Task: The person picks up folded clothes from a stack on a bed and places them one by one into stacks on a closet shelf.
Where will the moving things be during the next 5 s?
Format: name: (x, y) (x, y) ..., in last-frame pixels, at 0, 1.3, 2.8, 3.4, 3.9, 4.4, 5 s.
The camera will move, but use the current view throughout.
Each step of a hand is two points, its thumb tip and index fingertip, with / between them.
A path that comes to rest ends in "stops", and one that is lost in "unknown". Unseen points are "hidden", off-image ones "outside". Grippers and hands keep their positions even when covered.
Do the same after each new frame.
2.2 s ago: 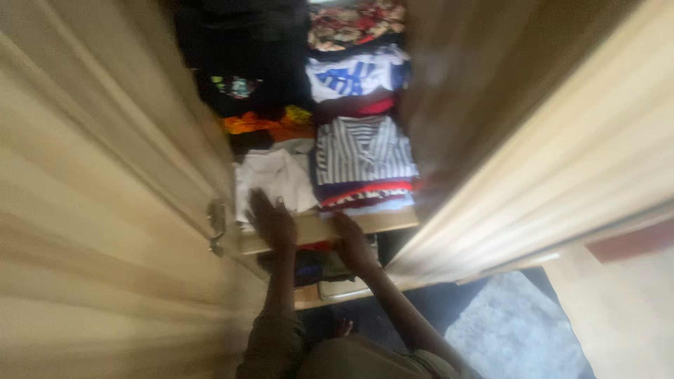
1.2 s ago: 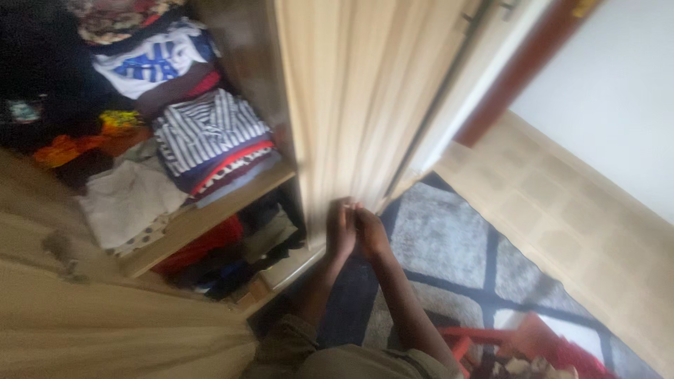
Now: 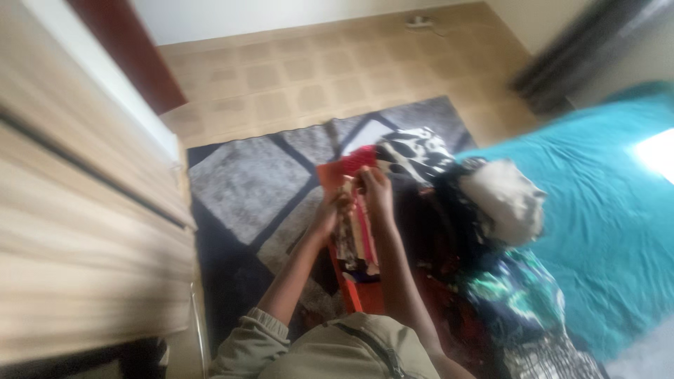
folded black garment: (405, 211) (399, 197) (227, 227) (123, 319) outside outside outside
left hand: (347, 194)/(353, 199) (354, 209)/(363, 210) (161, 234)/(188, 200) outside/(99, 369) outside outside outside
right hand: (366, 171)/(359, 181) (395, 193)/(396, 186) (270, 207)/(265, 195) (140, 285)/(119, 266) (24, 352)/outside outside outside

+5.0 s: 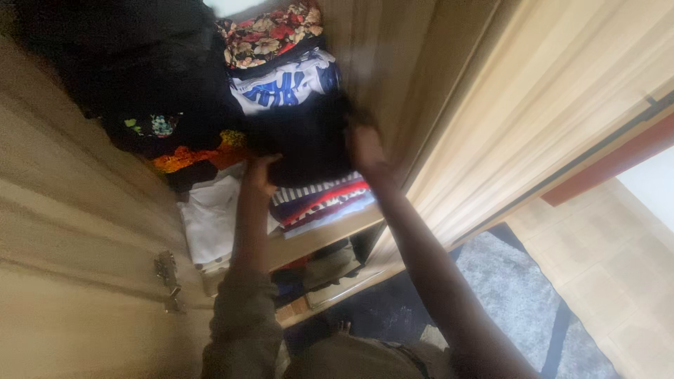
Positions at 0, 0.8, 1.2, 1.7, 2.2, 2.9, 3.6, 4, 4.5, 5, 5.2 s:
left hand: (282, 155)/(272, 138) (271, 161)/(249, 143) (315, 143)/(309, 130) (309, 141)/(303, 129) (307, 140)/(300, 127) (305, 138)/(299, 122) stops
right hand: (356, 125)/(352, 112) (344, 147)/(341, 137) (320, 153)/(316, 136) (324, 169)/(319, 157) (313, 222)/(313, 207) (300, 201)/(304, 196) (314, 190)/(311, 188) (307, 200)/(309, 197) (319, 173)/(300, 179) (324, 194)/(316, 195) (323, 193)/(314, 193)

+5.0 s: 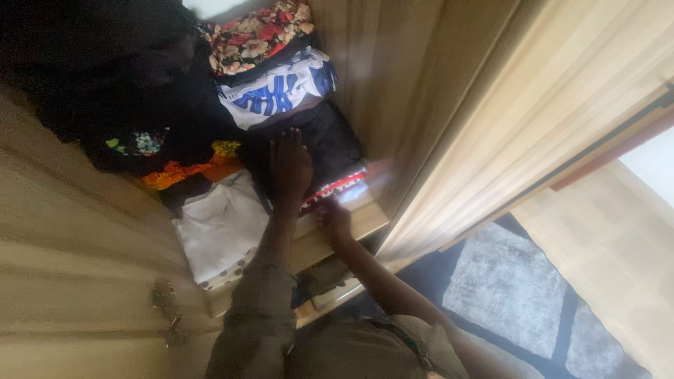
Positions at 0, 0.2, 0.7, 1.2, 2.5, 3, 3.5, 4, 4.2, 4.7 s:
folded black garment: (304, 153) (305, 150) (306, 156) (307, 162) (359, 136) stops
left hand: (304, 145)/(297, 129) (304, 145)/(296, 129) (305, 147)/(298, 133) (321, 151)/(307, 134) (496, 279)/(489, 279) outside outside outside outside outside
right hand: (329, 201)/(321, 202) (328, 199)/(319, 201) (331, 215)/(326, 204) (343, 210)/(338, 218) (454, 273)/(452, 272) (592, 371)/(572, 351) outside outside outside outside

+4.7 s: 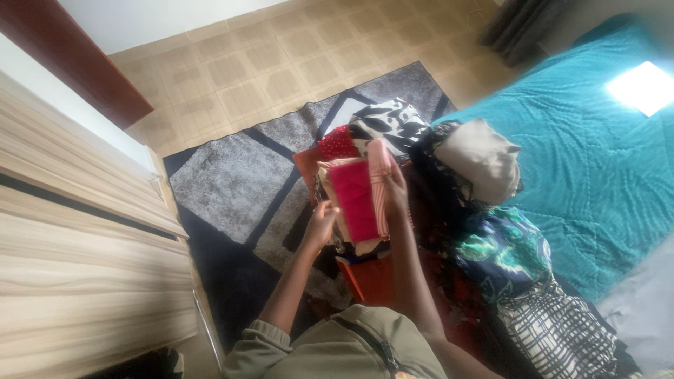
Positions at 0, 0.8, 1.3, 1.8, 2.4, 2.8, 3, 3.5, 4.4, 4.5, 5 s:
red and white striped shirt: (381, 184) (273, 208) (173, 278) outside outside outside outside outside outside outside outside
left hand: (337, 209)/(331, 204) (244, 200)/(278, 179) (133, 278)/(151, 229) outside outside outside outside outside outside outside outside
right hand: (384, 168)/(382, 153) (264, 248)/(242, 223) (235, 222)/(233, 204) (136, 293)/(147, 288) (48, 348)/(37, 342) outside outside outside outside outside outside

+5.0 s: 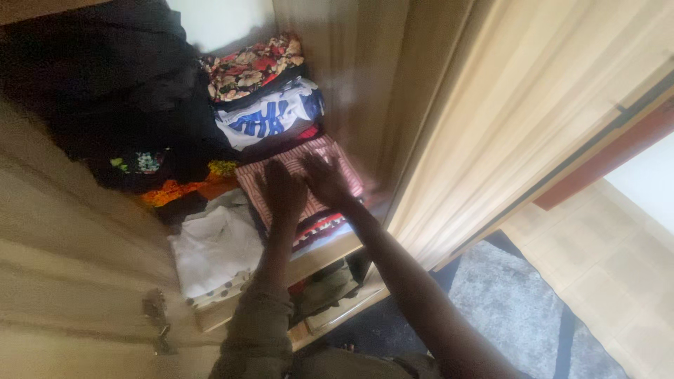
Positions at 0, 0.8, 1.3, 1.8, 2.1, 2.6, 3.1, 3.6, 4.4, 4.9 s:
red and white striped shirt: (301, 181) (300, 195) stops
left hand: (296, 174)/(274, 161) (327, 214)/(303, 197) (367, 247)/(345, 231) (451, 277)/(437, 258) (517, 312)/(508, 288) outside outside outside outside outside
right hand: (304, 177)/(301, 158) (339, 240)/(344, 210) (367, 257)/(358, 252) (434, 277)/(426, 279) (498, 305)/(489, 297) outside outside outside outside outside

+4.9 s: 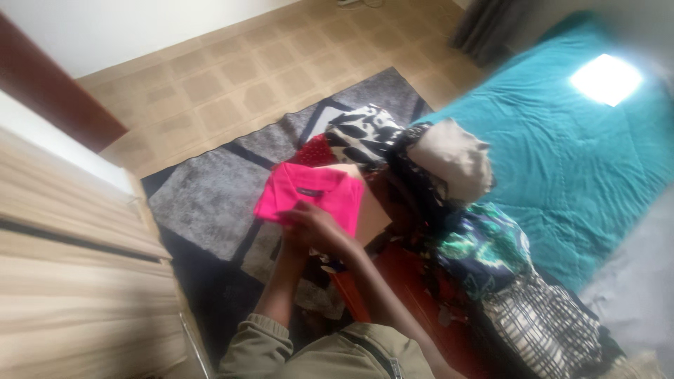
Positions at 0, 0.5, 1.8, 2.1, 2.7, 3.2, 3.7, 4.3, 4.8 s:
hot pink collared shirt: (311, 199) (248, 220) outside outside outside outside outside outside outside
left hand: (291, 201)/(314, 193) (240, 214)/(262, 199) outside outside outside outside outside outside outside
right hand: (288, 229)/(277, 219) (298, 194)/(309, 182) outside outside outside outside outside outside outside

